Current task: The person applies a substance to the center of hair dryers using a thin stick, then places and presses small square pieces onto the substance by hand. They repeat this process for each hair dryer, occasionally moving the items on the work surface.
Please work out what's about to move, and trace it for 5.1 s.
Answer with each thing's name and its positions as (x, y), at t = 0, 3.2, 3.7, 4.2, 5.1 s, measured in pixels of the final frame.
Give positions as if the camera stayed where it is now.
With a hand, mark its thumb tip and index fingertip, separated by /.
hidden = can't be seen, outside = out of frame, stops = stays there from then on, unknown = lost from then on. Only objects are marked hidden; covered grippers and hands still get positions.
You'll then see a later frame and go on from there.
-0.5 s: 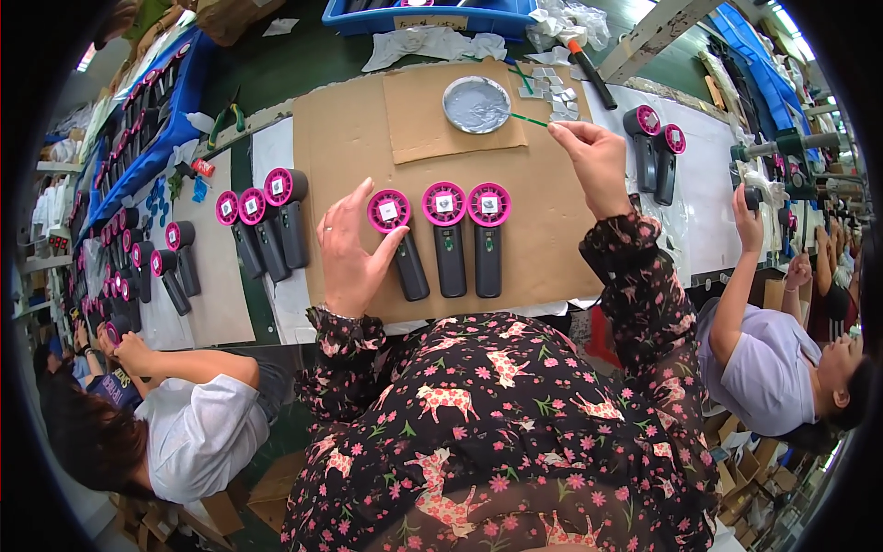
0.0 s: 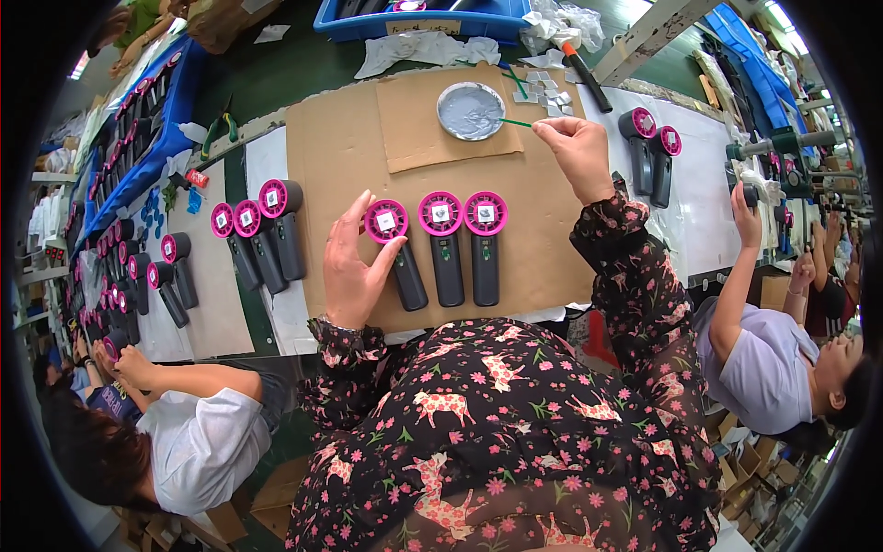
thin green stick: (513, 123) (515, 121) (502, 119) (524, 125) (422, 225)
right hand: (533, 124)/(536, 127) (537, 123)/(535, 124) (530, 122)/(528, 125) (549, 128)/(546, 129) (474, 253)/(449, 240)

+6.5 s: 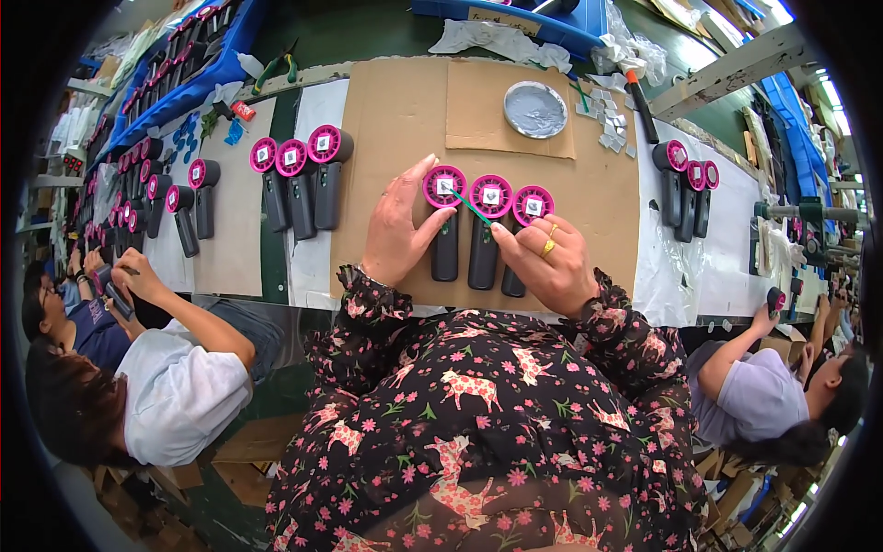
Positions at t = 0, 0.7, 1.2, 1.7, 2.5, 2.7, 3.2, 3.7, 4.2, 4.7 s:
thin green stick: (470, 206) hidden hidden (573, 143) stops
pink and black hair dryer: (444, 224) (444, 224) (444, 224) (444, 220) (366, 196) (353, 186) (319, 152) (309, 156) stops
pink and black hair dryer: (486, 232) (486, 232) (486, 232) (486, 232) (400, 187) (384, 173) (346, 130) (336, 135) stops
pink and black hair dryer: (524, 240) (524, 240) (524, 240) (524, 240) (434, 193) (417, 183) (372, 146) (362, 149) stops
pink and black hair dryer: (272, 184) (272, 184) (272, 184) (272, 184) (272, 184) (272, 184) (249, 165) stops
pink and black hair dryer: (298, 189) (298, 189) (298, 189) (298, 189) (303, 189) (296, 190) (272, 169) (270, 176) stops
pink and black hair dryer: (327, 177) (327, 177) (327, 177) (327, 177) (330, 176) (321, 169) (294, 137) (286, 147) stops
pink and black hair dryer: (671, 182) (671, 182) (671, 182) (671, 182) (671, 182) (671, 182) (671, 182) (671, 182) (661, 170) (602, 232)
pink and black hair dryer: (690, 200) (690, 200) (690, 200) (690, 200) (690, 200) (690, 200) (690, 200) (690, 200) (682, 188) (637, 234)
small white square piece: hidden hidden hidden hidden hidden hidden hidden hidden (684, 168) (637, 212)
small white square piece: hidden hidden hidden hidden hidden hidden hidden hidden (662, 145) (590, 207)
left hand: (450, 210)/(432, 156) (450, 211)/(429, 156) (436, 221)/(404, 166) (468, 280)/(478, 236) (401, 244)/(372, 183) (389, 236)/(356, 175) (341, 192)/(310, 148) (334, 193)/(329, 188) (471, 213)/(463, 214) (495, 221)/(493, 209)
right hand: (509, 245)/(495, 230) (537, 204)/(537, 187) (573, 149)/(575, 136) (538, 263)/(551, 239) (438, 222)/(446, 185) (418, 211)/(426, 174) (380, 173)/(372, 137) (608, 191)/(614, 203) (644, 177)/(668, 181) (592, 249)/(613, 225)

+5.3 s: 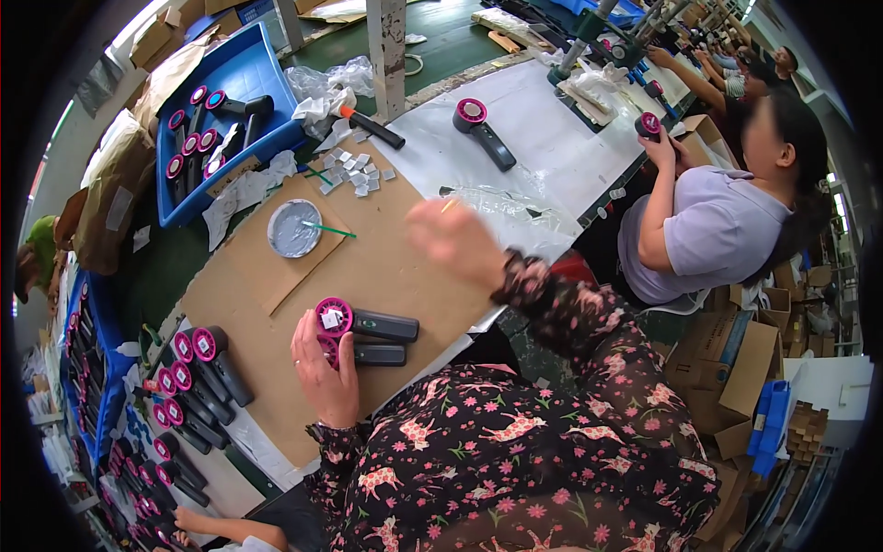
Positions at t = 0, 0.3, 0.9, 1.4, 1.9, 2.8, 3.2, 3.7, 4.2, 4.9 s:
pink and black hair dryer: (362, 355) (354, 353) (354, 353) (354, 353) (354, 353) (354, 353) (355, 356) (324, 364) (314, 367) (314, 367)
pink and black hair dryer: (367, 324) (360, 327) (360, 327) (360, 327) (360, 327) (360, 327) (356, 336) (325, 356) stops
pink and black hair dryer: (484, 134) (484, 134) (321, 322) (202, 474) (218, 483) stops
left hand: (345, 333)/(313, 310) (342, 329)/(304, 309) (367, 327)/(351, 296) (208, 451)/(209, 431) (213, 480)/(223, 465) (259, 426)/(228, 431) (349, 346)/(310, 315) (342, 340)/(307, 309) (356, 333)/(326, 308) (289, 322)/(271, 312)
right hand: (413, 245)/(417, 222) (476, 148)/(495, 131) (368, 307)/(342, 272) (368, 322)/(345, 312) (404, 299)/(393, 294) (408, 311)/(408, 296) (395, 339)/(377, 320) (369, 263)/(362, 237) (349, 219)/(348, 210) (349, 215)/(353, 213)

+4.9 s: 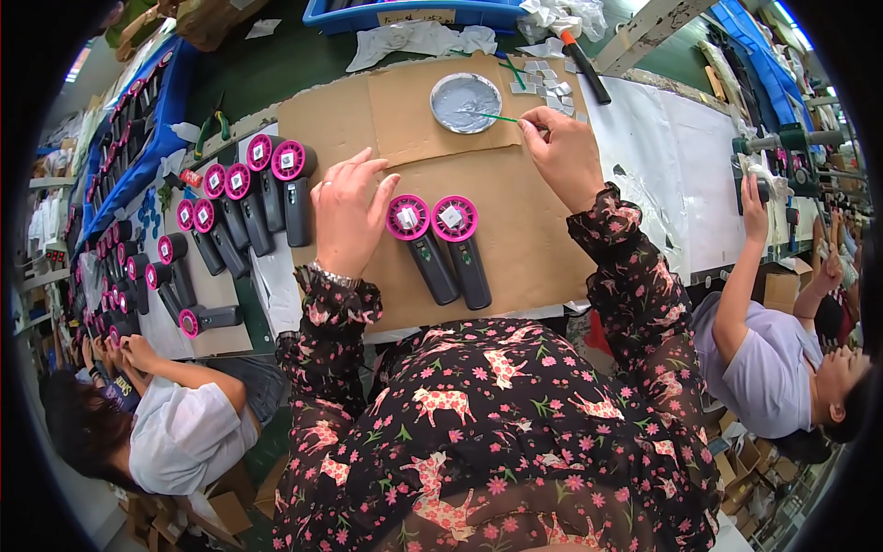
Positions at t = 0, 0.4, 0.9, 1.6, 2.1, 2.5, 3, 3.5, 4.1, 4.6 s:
thin green stick: (499, 117) (505, 116) (500, 123) (502, 130) (504, 120) (510, 102) (509, 185) (484, 217) (485, 225) (496, 215)
small white square piece: (451, 217) (453, 218) (453, 218) (463, 232) (460, 228) stops
left hand: (397, 185)/(382, 165) (468, 239)/(454, 200) (468, 239)/(456, 200) (466, 242)/(466, 221) (464, 241)/(467, 228) (456, 245)/(463, 228) (451, 249)/(460, 232) (448, 247)/(454, 231) (447, 245)/(451, 233) (446, 238)/(446, 229)
right hand: (523, 124)/(524, 123) (528, 119)/(533, 118) (521, 125)/(525, 123) (521, 127)/(522, 131) (532, 121)/(528, 126) (549, 113)/(538, 118) (560, 193)/(547, 196) (522, 230)/(520, 216) (519, 235)/(512, 225) (535, 219)/(532, 215)

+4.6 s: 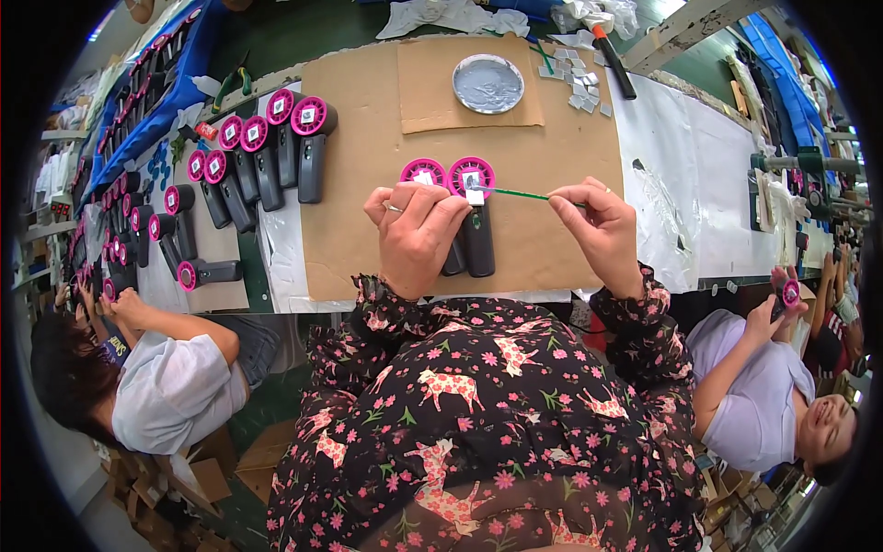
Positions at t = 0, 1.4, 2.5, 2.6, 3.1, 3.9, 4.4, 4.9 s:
thin green stick: (516, 193) (539, 123) (549, 110) (538, 106) (535, 100) (519, 95) (497, 89) (505, 86)
left hand: (463, 211)/(464, 201) (428, 195)/(415, 165) (415, 197)/(425, 179) (420, 197)/(429, 178) (433, 198)/(416, 156) (434, 202)/(411, 153) (406, 193)/(383, 148) (400, 176)/(380, 133)
right hand: (554, 202)/(552, 198) (571, 138)/(566, 136) (569, 121)/(567, 124) (562, 112)/(559, 115) (555, 105)/(555, 108) (544, 103)/(538, 106) (518, 94)/(512, 98) (522, 94)/(519, 97)

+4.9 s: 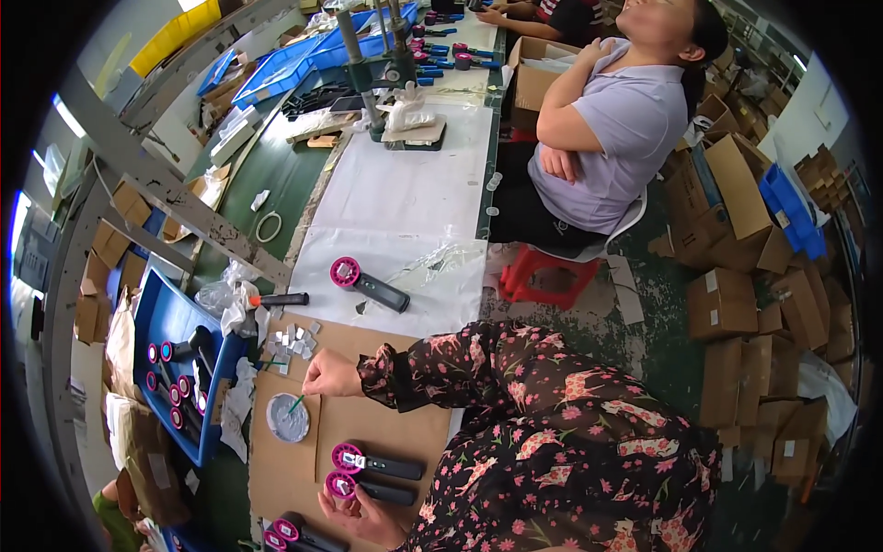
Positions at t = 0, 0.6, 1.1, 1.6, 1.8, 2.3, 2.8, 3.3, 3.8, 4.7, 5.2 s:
thin green stick: (297, 402) (296, 403) (289, 413) (300, 379) (299, 380) (306, 384) (304, 397) (301, 402) (295, 380) (356, 461) (363, 474)
left hand: (352, 490)/(316, 492) (352, 489)/(316, 492) (357, 485)/(319, 490) (361, 477)/(326, 486) (361, 479)/(340, 482) (367, 484)/(356, 484) (371, 496)/(363, 494) (367, 494)/(361, 492) (368, 486)/(359, 486) stops
right hand: (304, 391)/(308, 390) (303, 392)/(306, 391) (304, 388)/(308, 388) (310, 367)/(313, 369) (310, 369)/(313, 369) (314, 372)/(314, 368) (313, 385)/(316, 383) (311, 389)/(313, 387) (306, 370)/(308, 369) (365, 438)/(357, 439) (388, 445)/(371, 462)

